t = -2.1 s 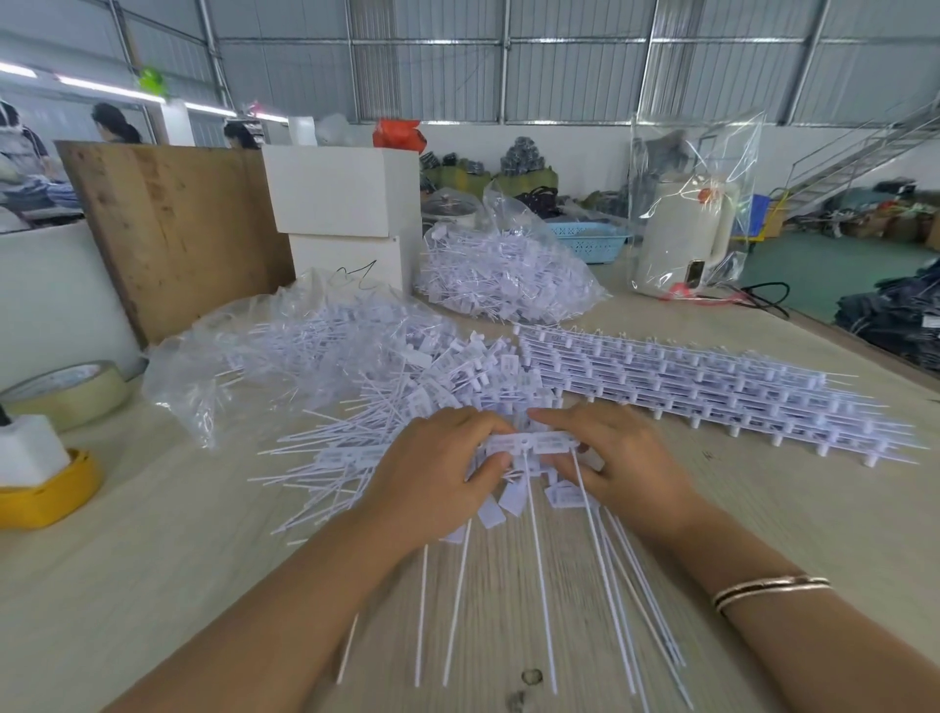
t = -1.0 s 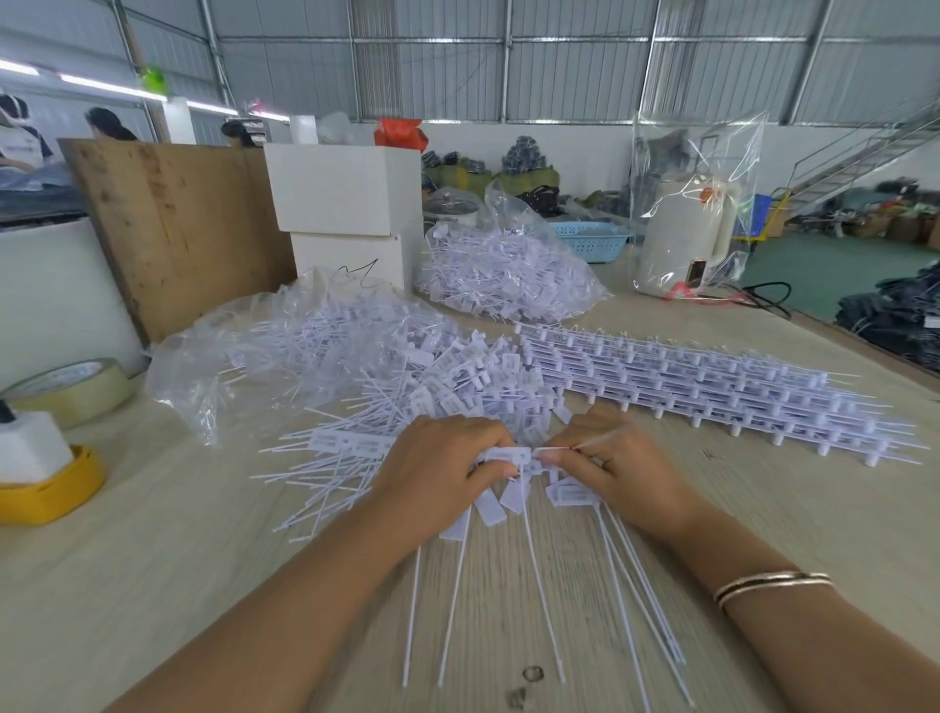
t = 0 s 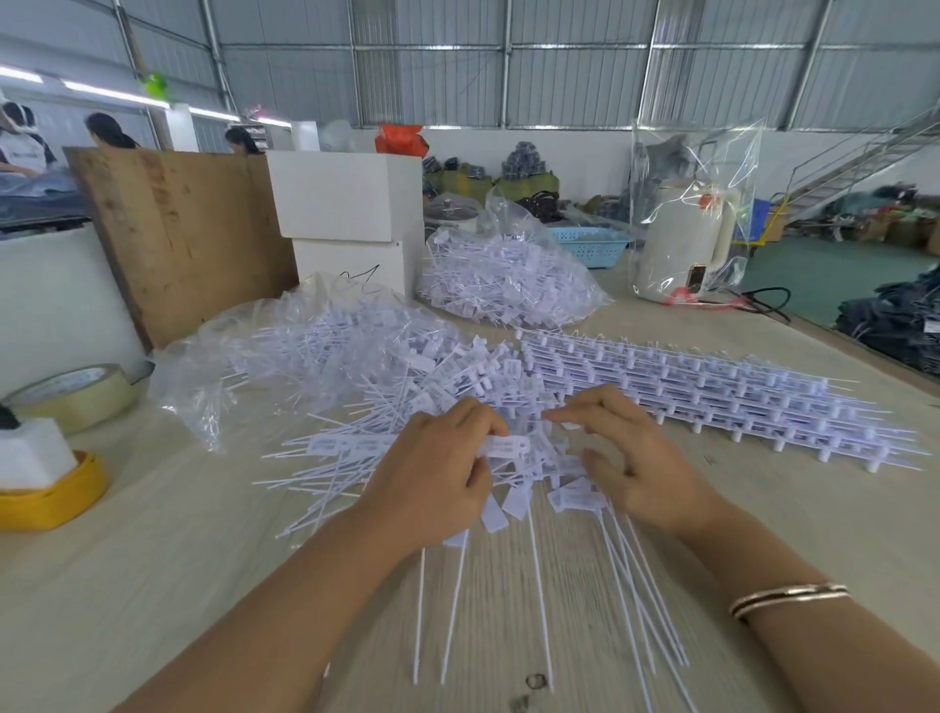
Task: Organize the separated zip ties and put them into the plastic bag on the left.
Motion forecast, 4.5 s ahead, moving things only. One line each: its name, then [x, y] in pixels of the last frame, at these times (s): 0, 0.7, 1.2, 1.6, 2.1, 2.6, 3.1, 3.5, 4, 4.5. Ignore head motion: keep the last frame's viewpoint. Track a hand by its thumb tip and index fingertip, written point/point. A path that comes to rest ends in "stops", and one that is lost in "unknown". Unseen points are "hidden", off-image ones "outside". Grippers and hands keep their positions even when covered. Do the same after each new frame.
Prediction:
row of white zip ties: [492, 447] [513, 458] [498, 463] [503, 458] [494, 446] [493, 434] [505, 456] stops
left hand: [488, 453]/[504, 432] [522, 458]/[509, 463] [524, 465]/[516, 455] [523, 461]/[520, 453] [500, 453]/[516, 424] [490, 442]/[510, 414] [524, 457]/[534, 411] [507, 450]/[500, 447] [509, 452]/[507, 440] [514, 450]/[510, 441]
right hand: [583, 451]/[539, 414] [533, 458]/[526, 438] [536, 459]/[538, 469] [543, 451]/[534, 463] [566, 459]/[538, 439] [620, 453]/[563, 440] [552, 456]/[516, 440] [544, 457]/[534, 431] [545, 455]/[525, 438] [550, 449]/[528, 443]

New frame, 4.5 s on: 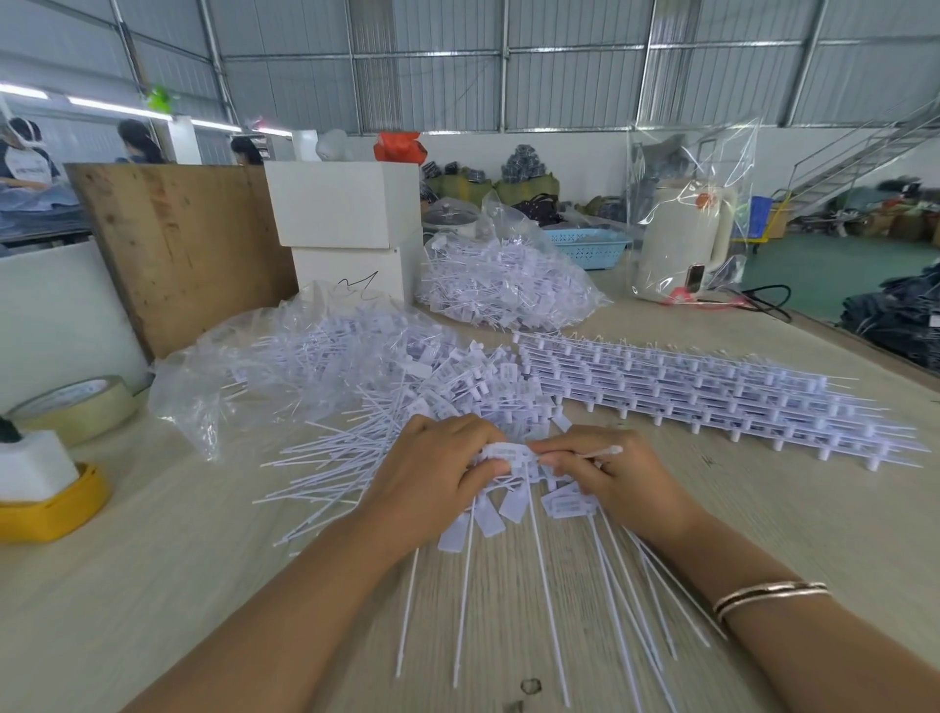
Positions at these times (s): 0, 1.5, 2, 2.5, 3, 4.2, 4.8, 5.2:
row of white zip ties: [499, 453] [509, 452] [502, 461] [504, 463] [510, 450] [507, 459] [522, 449] [519, 465]
left hand: [509, 454]/[505, 444] [499, 446]/[498, 446] [512, 459]/[497, 455] [514, 462]/[495, 461] [524, 451]/[510, 463] [485, 452]/[512, 437] [498, 442]/[485, 472] [516, 460]/[491, 479]
right hand: [544, 452]/[522, 446] [548, 447]/[539, 439] [536, 472]/[530, 458] [538, 458]/[527, 457] [549, 434]/[533, 450] [539, 476]/[503, 429] [552, 454]/[540, 436] [531, 478]/[540, 462]

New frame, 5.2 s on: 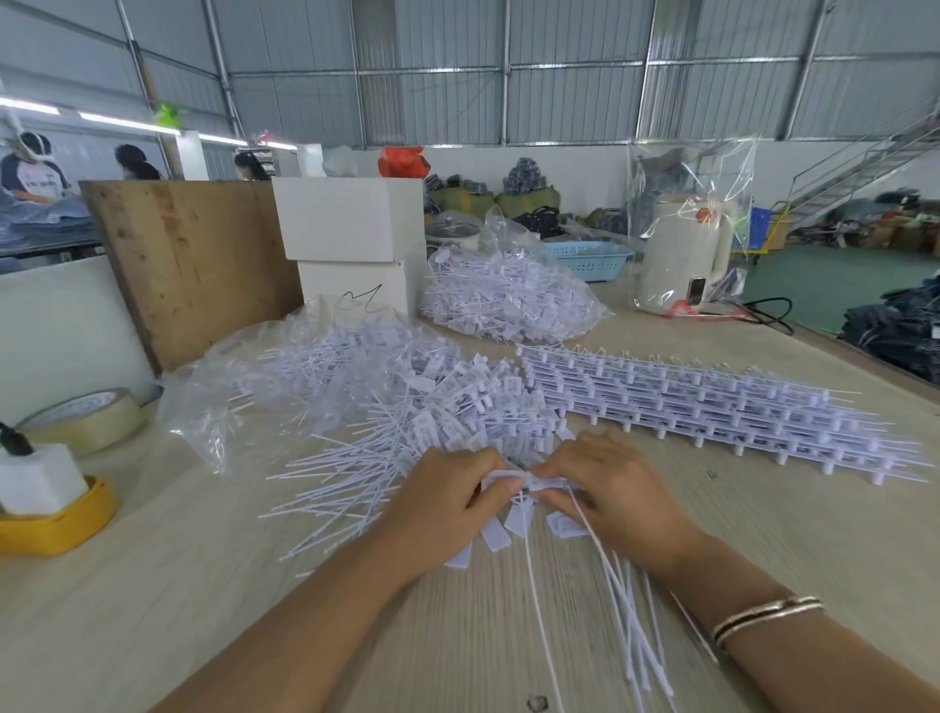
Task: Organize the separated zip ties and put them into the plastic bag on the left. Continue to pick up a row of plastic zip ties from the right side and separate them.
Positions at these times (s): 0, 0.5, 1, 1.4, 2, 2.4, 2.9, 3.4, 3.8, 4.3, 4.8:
row of white zip ties: [521, 481] [519, 482] [522, 477] [473, 473] [482, 507] hidden hidden hidden hidden hidden hidden
bunch of separated white zip ties: [626, 591] [626, 591] [626, 591] [626, 591] [626, 591] [610, 550] [518, 536] [513, 506] [488, 415] [453, 437] hidden
left hand: [519, 476]/[494, 495] [522, 479]/[511, 484] [525, 471]/[507, 492] [487, 465]/[463, 485] [519, 469]/[507, 423] [519, 476]/[450, 512] [547, 518]/[479, 520] [516, 501]/[504, 493] [487, 428]/[479, 430] [459, 446]/[428, 393] [494, 496]/[474, 393]
right hand: [534, 494]/[542, 478] [533, 498]/[534, 489] [541, 474]/[531, 479] [571, 458]/[542, 455] [596, 465]/[537, 418] [600, 487]/[656, 534] [539, 518]/[548, 551] [651, 441]/[618, 459] [640, 448]/[608, 465] [635, 452]/[605, 473] [631, 456]/[600, 473]

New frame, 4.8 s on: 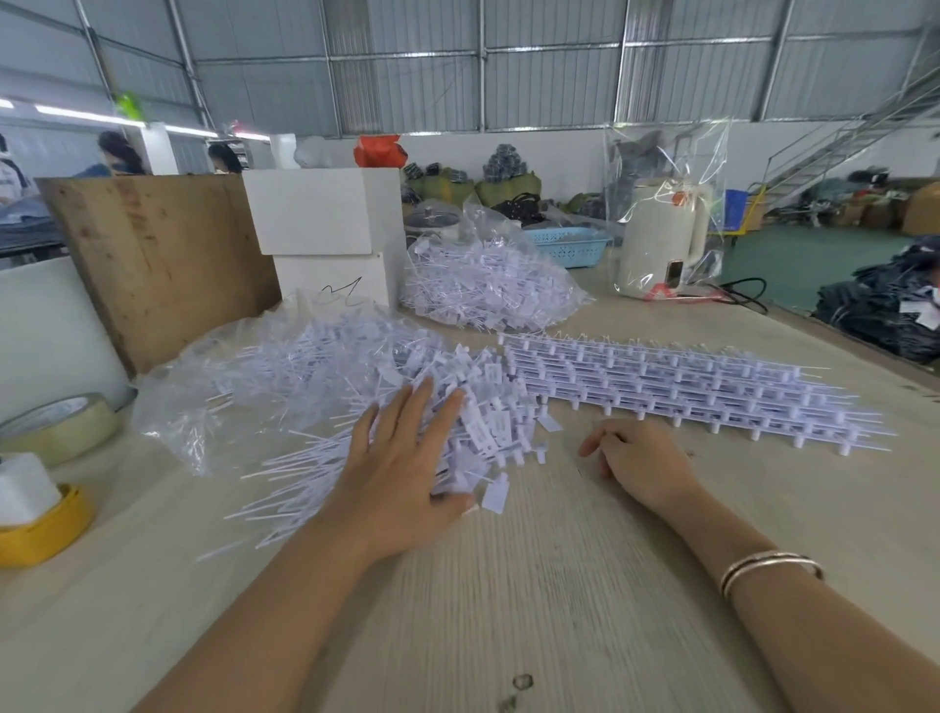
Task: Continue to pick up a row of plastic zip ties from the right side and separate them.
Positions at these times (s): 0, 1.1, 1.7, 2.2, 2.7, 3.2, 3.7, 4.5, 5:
long row of white zip ties: hidden [621, 329] [539, 343] [390, 441] [375, 483] [346, 519] [308, 519] stops
white zip tie: hidden hidden hidden hidden hidden hidden [598, 538] [547, 589] [547, 589]
left hand: [478, 483]/[454, 383] [553, 485]/[575, 473] [520, 330]/[542, 351] [464, 321]/[462, 361] [471, 446]/[440, 481] [518, 488]/[507, 500] [496, 490]/[483, 501] [481, 490]/[495, 456] [484, 480]/[478, 488]
right hand: [611, 438]/[582, 455] [597, 335]/[574, 315] [563, 347]/[546, 344] [653, 271]/[617, 282] [559, 470]/[526, 411] [520, 483]/[514, 468] [532, 464]/[508, 454] [508, 494]/[477, 452] [495, 480]/[494, 468]

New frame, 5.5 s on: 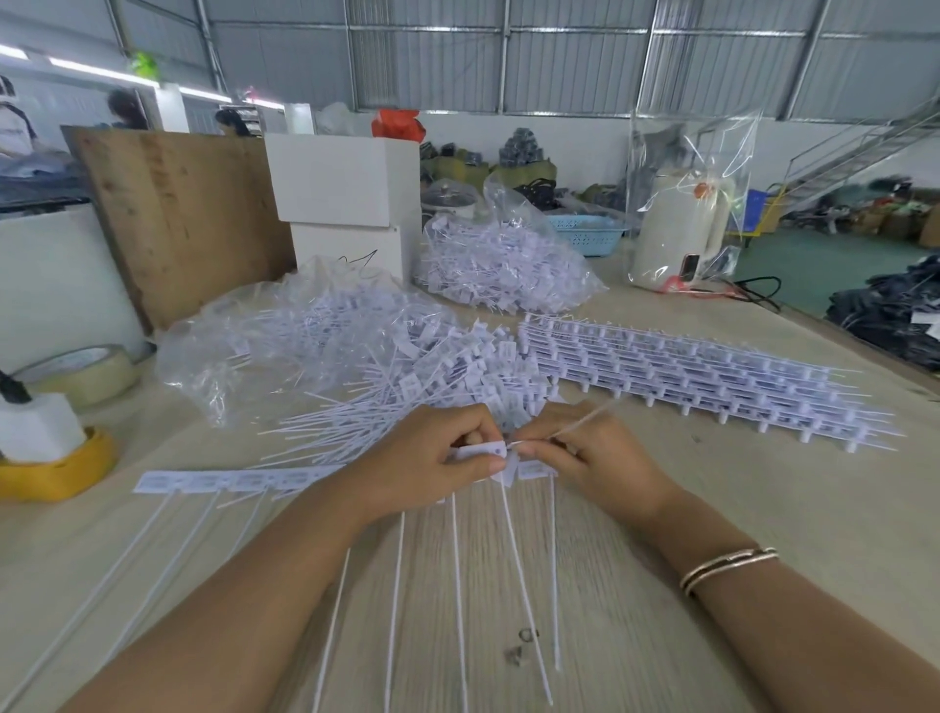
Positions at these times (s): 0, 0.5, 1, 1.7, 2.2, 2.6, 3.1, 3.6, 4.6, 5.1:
long row of white zip ties: [323, 478] [303, 479] [310, 477] [326, 478] [338, 476] [343, 471] [333, 468] [334, 469] [363, 452] [355, 454]
white zip tie: [573, 425] [625, 385] [545, 539] [572, 563] stops
white zip tie: hidden hidden hidden hidden hidden [567, 429] [624, 499] [597, 565] stops
white zip tie: hidden hidden hidden hidden hidden hidden hidden hidden [578, 429] [587, 484]
left hand: [506, 461]/[501, 458] [490, 451]/[480, 450] [466, 453]/[502, 435] [491, 452]/[463, 469] [503, 450]/[481, 466] [511, 462]/[482, 470] [494, 448]/[473, 470] [468, 450]/[492, 443] [501, 469]/[473, 469] [479, 445]/[475, 463]
right hand: [515, 442]/[505, 443] [589, 390]/[579, 405] [558, 458]/[522, 436] [529, 447]/[498, 433] [508, 454]/[500, 442] [517, 443]/[499, 444] [576, 426]/[547, 421] [587, 433]/[530, 421] [514, 449]/[501, 443] [582, 420]/[547, 406]

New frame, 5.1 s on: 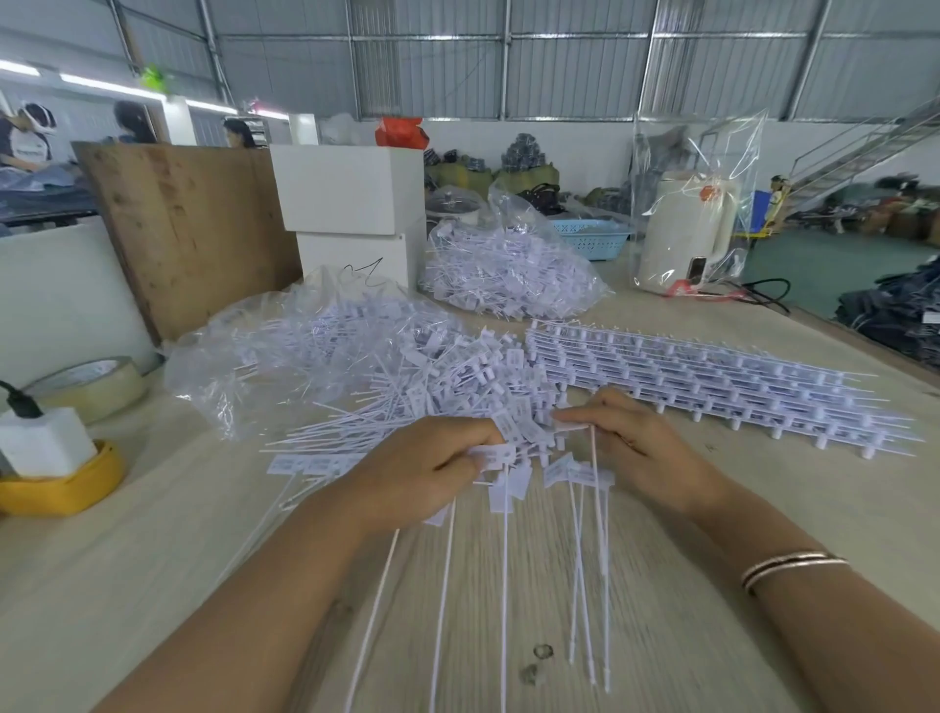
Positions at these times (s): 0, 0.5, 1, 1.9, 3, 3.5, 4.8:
long row of white zip ties: [364, 465] [394, 462] [480, 451] [480, 449] [498, 444] [500, 441] [501, 421]
left hand: [488, 454]/[484, 473] [501, 461]/[523, 429] [514, 451]/[480, 463] [473, 446]/[499, 440] [514, 442]/[489, 452] [521, 436]/[497, 456] [500, 426]/[503, 403]
right hand: [591, 428]/[556, 414] [559, 455]/[526, 416] [526, 447]/[519, 444] [602, 454]/[548, 450] [528, 447]/[521, 449] [540, 434]/[522, 433] [540, 423]/[522, 404]

